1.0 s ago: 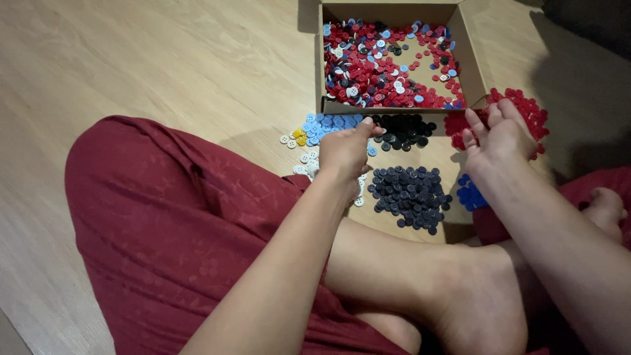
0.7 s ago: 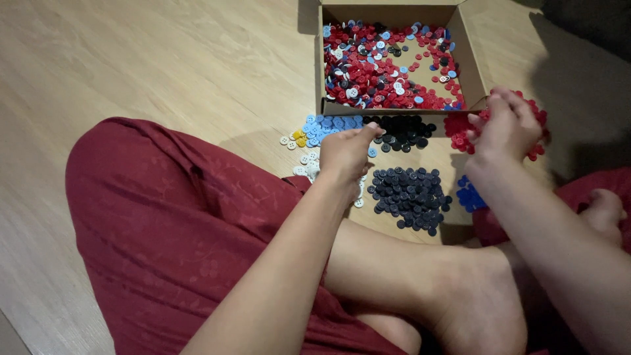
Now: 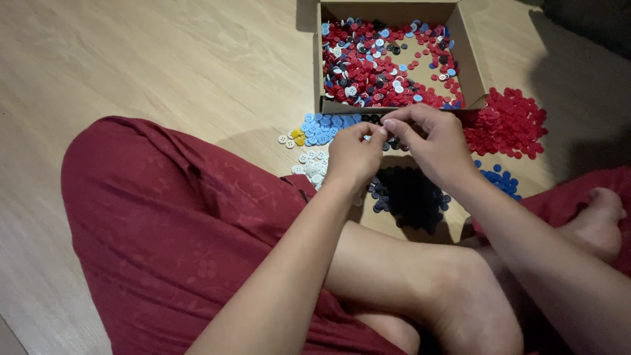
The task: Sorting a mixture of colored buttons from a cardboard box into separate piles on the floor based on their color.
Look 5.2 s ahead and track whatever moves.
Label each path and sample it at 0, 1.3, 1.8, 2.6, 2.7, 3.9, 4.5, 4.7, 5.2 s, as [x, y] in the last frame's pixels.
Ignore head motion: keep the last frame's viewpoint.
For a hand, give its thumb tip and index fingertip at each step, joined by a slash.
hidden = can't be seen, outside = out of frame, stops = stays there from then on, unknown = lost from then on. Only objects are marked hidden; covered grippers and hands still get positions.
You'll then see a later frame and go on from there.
small red button: [384, 129] [488, 116] hidden hidden hidden hidden hidden hidden hidden
small red button: hidden hidden [374, 131] [390, 121] [394, 114] [484, 113] hidden hidden hidden
small red button: hidden hidden hidden hidden [384, 135] [397, 126] [397, 127] [393, 126] [376, 124]
left hand: [382, 130]/[386, 135] [387, 131]/[380, 113] [373, 129]/[366, 113] [384, 145]/[380, 110] [384, 145]/[380, 109] [394, 128]/[383, 115] [390, 129]/[374, 114] [388, 124]/[367, 113] [378, 123]/[354, 111]
right hand: [389, 120]/[385, 115] [498, 120]/[493, 115] [377, 128]/[371, 114] [396, 111]/[389, 114] [401, 106]/[394, 113] [495, 113]/[505, 101] [496, 92]/[502, 88] [428, 81]/[432, 72] [379, 123]/[373, 114]

